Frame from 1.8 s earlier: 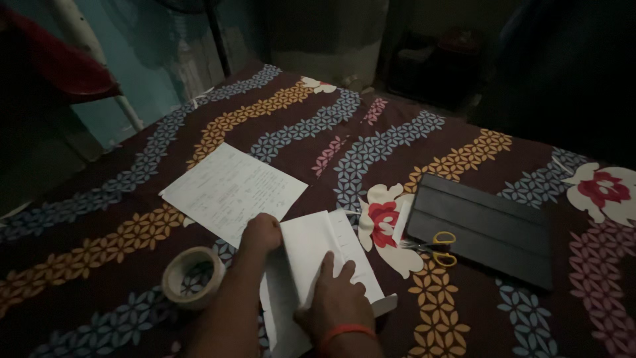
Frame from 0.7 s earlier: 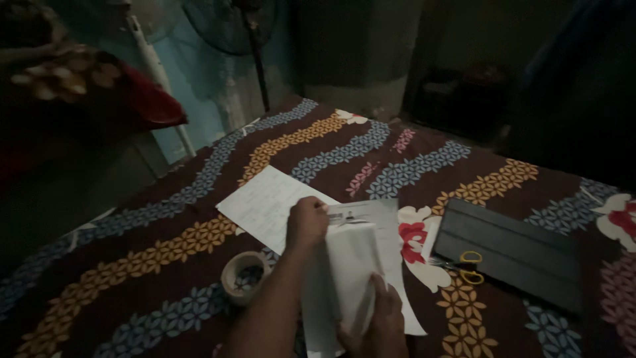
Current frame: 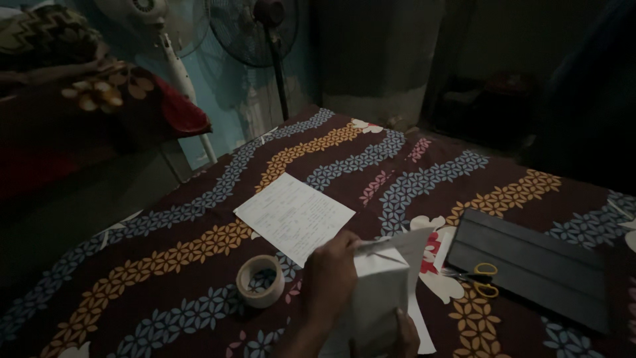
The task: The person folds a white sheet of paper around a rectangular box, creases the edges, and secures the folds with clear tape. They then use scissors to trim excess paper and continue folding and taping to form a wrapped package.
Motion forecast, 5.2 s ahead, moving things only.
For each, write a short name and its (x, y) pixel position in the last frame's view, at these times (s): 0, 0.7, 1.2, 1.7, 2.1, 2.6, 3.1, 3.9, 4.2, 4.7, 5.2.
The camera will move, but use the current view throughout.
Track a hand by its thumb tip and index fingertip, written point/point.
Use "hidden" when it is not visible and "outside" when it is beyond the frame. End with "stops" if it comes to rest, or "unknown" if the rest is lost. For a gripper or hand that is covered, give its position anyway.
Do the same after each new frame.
white paper-covered box: (379, 298) (386, 317) (389, 331) (393, 327) (393, 316) (390, 311) (386, 322) (389, 327) (382, 334) (368, 333) (368, 335)
white wrapping sheet: (405, 254) (401, 264) (404, 277) (402, 282) (387, 283) (382, 282) (375, 280) (383, 282) (388, 281) (380, 285) (375, 287)
left hand: (353, 242)/(357, 247) (384, 320)/(378, 257) (384, 324)/(380, 278) (385, 334)/(380, 268) (386, 329)/(387, 271) (368, 326)/(371, 285) (376, 324)/(366, 274) (377, 332)/(367, 288) (375, 310)/(371, 272) (364, 301)/(379, 288) (357, 302)/(368, 290)
right hand: (358, 336)/(405, 313) (371, 330)/(389, 300) (410, 325)/(417, 298) (415, 268)/(401, 224) (416, 321)/(378, 269) (403, 312)/(377, 277) (404, 319)/(383, 275) (393, 312)/(403, 282) (387, 321)/(402, 275) (356, 342)/(379, 258) (356, 343)/(386, 255)

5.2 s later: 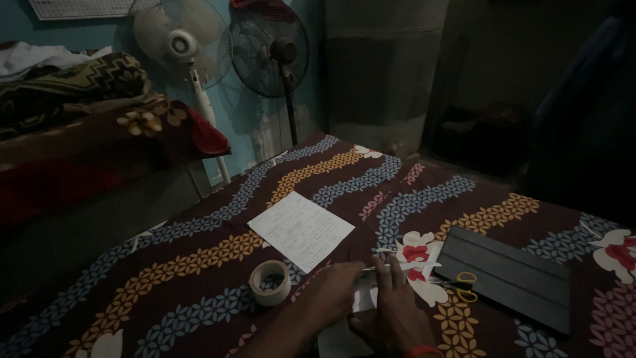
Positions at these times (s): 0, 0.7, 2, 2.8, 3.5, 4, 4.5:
white paper-covered box: (360, 316) (362, 317) (375, 325) stops
white wrapping sheet: (367, 278) (367, 279) (369, 285) (369, 284) (383, 282) stops
left hand: (352, 289)/(361, 281) (351, 287)/(361, 280) (363, 318)/(364, 283) (360, 322)/(363, 286) (366, 321)/(362, 287) (370, 322)/(365, 287) (372, 323)/(368, 287)
right hand: (350, 323)/(377, 254) (351, 325)/(376, 258) (378, 320)/(372, 284) (378, 323)/(370, 292) (389, 340)/(403, 338) (388, 333)/(384, 299) (391, 332)/(387, 298)

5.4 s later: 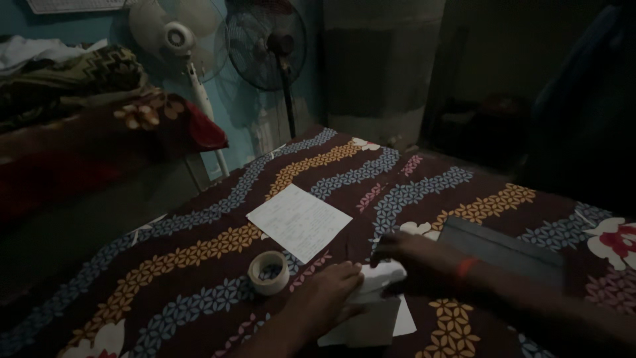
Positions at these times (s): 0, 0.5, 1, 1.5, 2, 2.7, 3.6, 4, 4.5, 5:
white wrapping sheet: (378, 275) (363, 271) stops
left hand: (361, 314)/(360, 284) (350, 313)/(361, 278) (354, 314)/(363, 276) (354, 316)/(362, 274) (353, 311)/(360, 270) (351, 303)/(357, 273) (348, 313)/(355, 283) (339, 313)/(357, 279) (341, 308)/(360, 275) (339, 305)/(357, 275)
right hand: (387, 294)/(377, 268) (383, 306)/(375, 277) (387, 309)/(372, 265) (385, 312)/(371, 266) (384, 309)/(371, 274) (385, 304)/(368, 281) (402, 307)/(374, 270) (399, 306)/(377, 268) (397, 300)/(379, 258) (385, 304)/(382, 268)

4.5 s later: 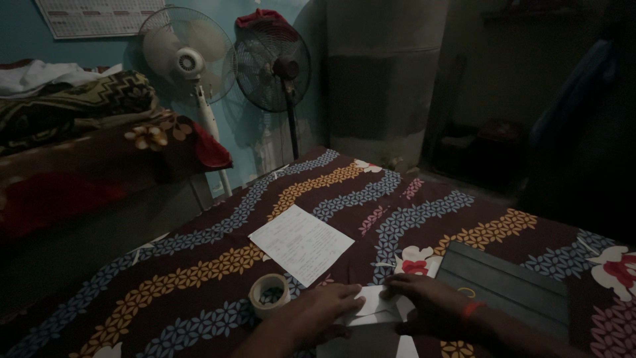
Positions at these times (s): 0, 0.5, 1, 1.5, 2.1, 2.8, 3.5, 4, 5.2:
white paper-covered box: (375, 333) (374, 334) (374, 341) (373, 348) (369, 342) (367, 341) (354, 335) (358, 320) (370, 325)
white wrapping sheet: (372, 299) (369, 299) (364, 305) (345, 312) (339, 308) (338, 303) (335, 305) (358, 294) (368, 299)
left hand: (344, 337)/(363, 302) (342, 334)/(361, 302) (353, 299)/(351, 302) (338, 347)/(334, 348) outside outside/(340, 352) (317, 303)/(312, 275) (350, 324)/(352, 300) (353, 334)/(352, 307)
right hand: (401, 330)/(383, 284) (389, 333)/(386, 295) (369, 337)/(366, 289) (373, 346)/(352, 296) (368, 345)/(349, 295) (370, 343)/(353, 293) (360, 343)/(346, 294) (371, 318)/(364, 285) (391, 337)/(377, 293)

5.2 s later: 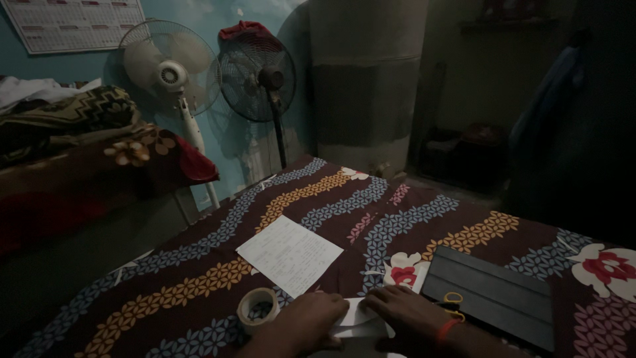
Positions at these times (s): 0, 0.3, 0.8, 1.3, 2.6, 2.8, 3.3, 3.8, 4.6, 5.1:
white paper-covered box: (358, 338) (362, 347) (361, 354) stops
white wrapping sheet: (355, 311) (355, 312) (357, 315) (356, 314) (357, 314) (357, 313) (355, 316) (360, 316) (370, 314) (385, 313)
left hand: (341, 349)/(339, 321) (339, 349)/(339, 319) (334, 356)/(341, 320) (331, 354)/(342, 318) (332, 329)/(344, 303) (334, 352)/(345, 305) outside/(345, 298) (351, 353)/(358, 305) (350, 354)/(367, 325) (351, 351)/(374, 321)
right hand: (379, 349)/(364, 304) (379, 350)/(364, 310) (385, 356)/(362, 310) (384, 355)/(363, 310) (382, 354)/(364, 311) (381, 351)/(363, 310) (383, 354)/(365, 311) (383, 354)/(361, 310) (410, 330)/(379, 310) (403, 293)/(397, 292)

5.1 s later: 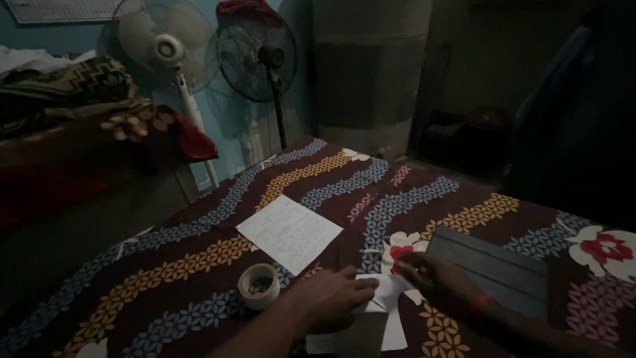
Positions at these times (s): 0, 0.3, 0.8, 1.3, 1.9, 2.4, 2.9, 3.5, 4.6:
white wrapping sheet: (386, 288) (387, 287) (389, 291) (388, 291) (381, 290) (383, 289) (381, 294) (376, 293) (362, 291)
left hand: (352, 323)/(374, 296) (359, 323)/(370, 297) (360, 326)/(372, 300) (360, 322)/(370, 299) (365, 319)/(366, 302) (360, 320)/(369, 303) (360, 328)/(370, 300) (359, 323)/(367, 303) (359, 323)/(364, 280)
right hand: (404, 270)/(397, 269) (396, 288)/(400, 273) (413, 289)/(393, 277) (410, 291)/(390, 276) (386, 283)/(385, 291) (384, 298)/(384, 276) (379, 322)/(369, 271) (376, 303)/(368, 284) (372, 313)/(365, 302)

